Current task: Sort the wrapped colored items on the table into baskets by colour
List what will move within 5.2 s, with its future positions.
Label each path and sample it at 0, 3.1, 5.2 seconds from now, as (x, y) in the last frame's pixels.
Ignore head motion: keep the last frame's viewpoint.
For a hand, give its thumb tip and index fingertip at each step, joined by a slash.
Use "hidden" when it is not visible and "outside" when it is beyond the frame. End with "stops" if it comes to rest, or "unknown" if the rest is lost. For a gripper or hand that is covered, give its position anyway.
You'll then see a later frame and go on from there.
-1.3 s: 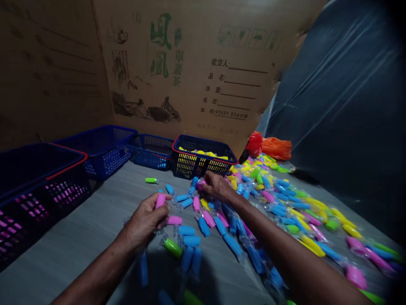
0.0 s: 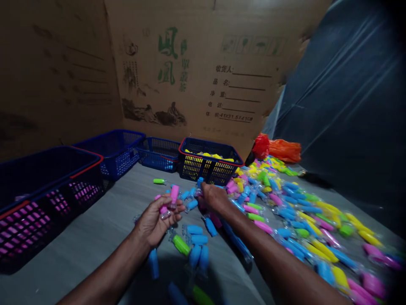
left hand: (173, 198)/(175, 197) (200, 214)/(203, 206) unknown
right hand: (201, 197)/(203, 191) (293, 206)/(284, 199) (324, 247)/(330, 248)

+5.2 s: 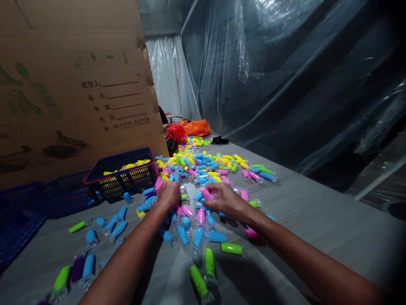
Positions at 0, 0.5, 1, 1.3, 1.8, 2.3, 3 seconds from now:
bunch of pink wrapped items: hidden (177, 193) (159, 198) (175, 205) (178, 205) (144, 225) (141, 222)
bunch of pink wrapped items: (209, 194) (193, 201) (185, 204) (223, 179) (200, 219) (201, 215) (196, 212)
right hand: (206, 203)/(209, 201) (195, 210)/(193, 199) (188, 211)/(189, 203) (219, 186)/(221, 183) (208, 221)/(201, 221) (210, 224)/(203, 218) (200, 218)/(199, 213)

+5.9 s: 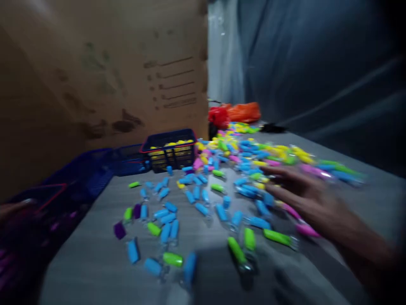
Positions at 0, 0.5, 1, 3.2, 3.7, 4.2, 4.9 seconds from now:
bunch of pink wrapped items: hidden hidden hidden (280, 168) (279, 164) (236, 199) (222, 218)
right hand: (269, 186)/(263, 172) (341, 180)/(341, 185) (336, 181)/(332, 184) (282, 164)/(288, 164) (279, 167)/(285, 166) (228, 210)/(235, 207) (212, 227)/(201, 210)

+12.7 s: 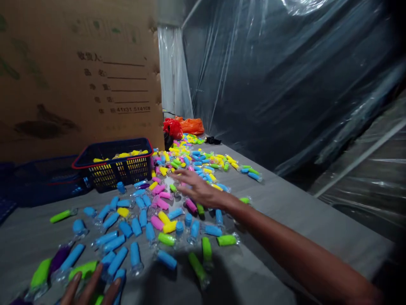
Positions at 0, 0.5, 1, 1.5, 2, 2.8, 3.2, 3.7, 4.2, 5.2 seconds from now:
green wrapped item: (206, 248) (206, 248) (206, 248) (164, 289) (147, 286) hidden hidden hidden hidden hidden
green wrapped item: (197, 266) (187, 261) (174, 255) (153, 265) (153, 265) hidden hidden hidden hidden hidden
right hand: (178, 190)/(170, 180) (232, 191)/(227, 185) (202, 197)/(199, 191) (184, 200)/(183, 190) (174, 224)/(163, 213) (189, 186)/(183, 188) (175, 181)/(172, 181) (178, 186)/(175, 183) (152, 230)/(154, 222) (180, 170)/(177, 172)

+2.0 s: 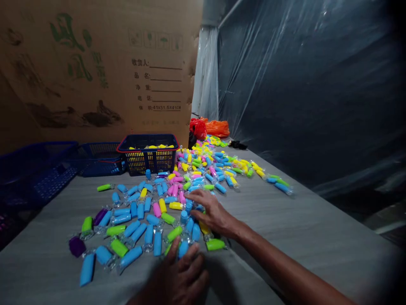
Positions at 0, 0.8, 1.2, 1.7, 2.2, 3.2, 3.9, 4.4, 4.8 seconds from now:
bunch of pink wrapped items: hidden hidden hidden hidden (175, 207) hidden hidden (156, 173) (150, 184)
pink wrapped item: hidden hidden hidden hidden hidden (204, 164) (181, 163) (180, 167) (179, 174)
left hand: (202, 298)/(209, 274) (172, 222)/(175, 228) (171, 227)/(173, 236) (179, 247)/(184, 244) unknown
right hand: (193, 210)/(185, 198) (210, 181)/(205, 182) (196, 175)/(193, 174) (199, 180)/(195, 177) (177, 207)/(178, 202) (203, 165)/(200, 167) (180, 169)/(181, 169) (182, 172)/(181, 168) (183, 182)/(180, 176)

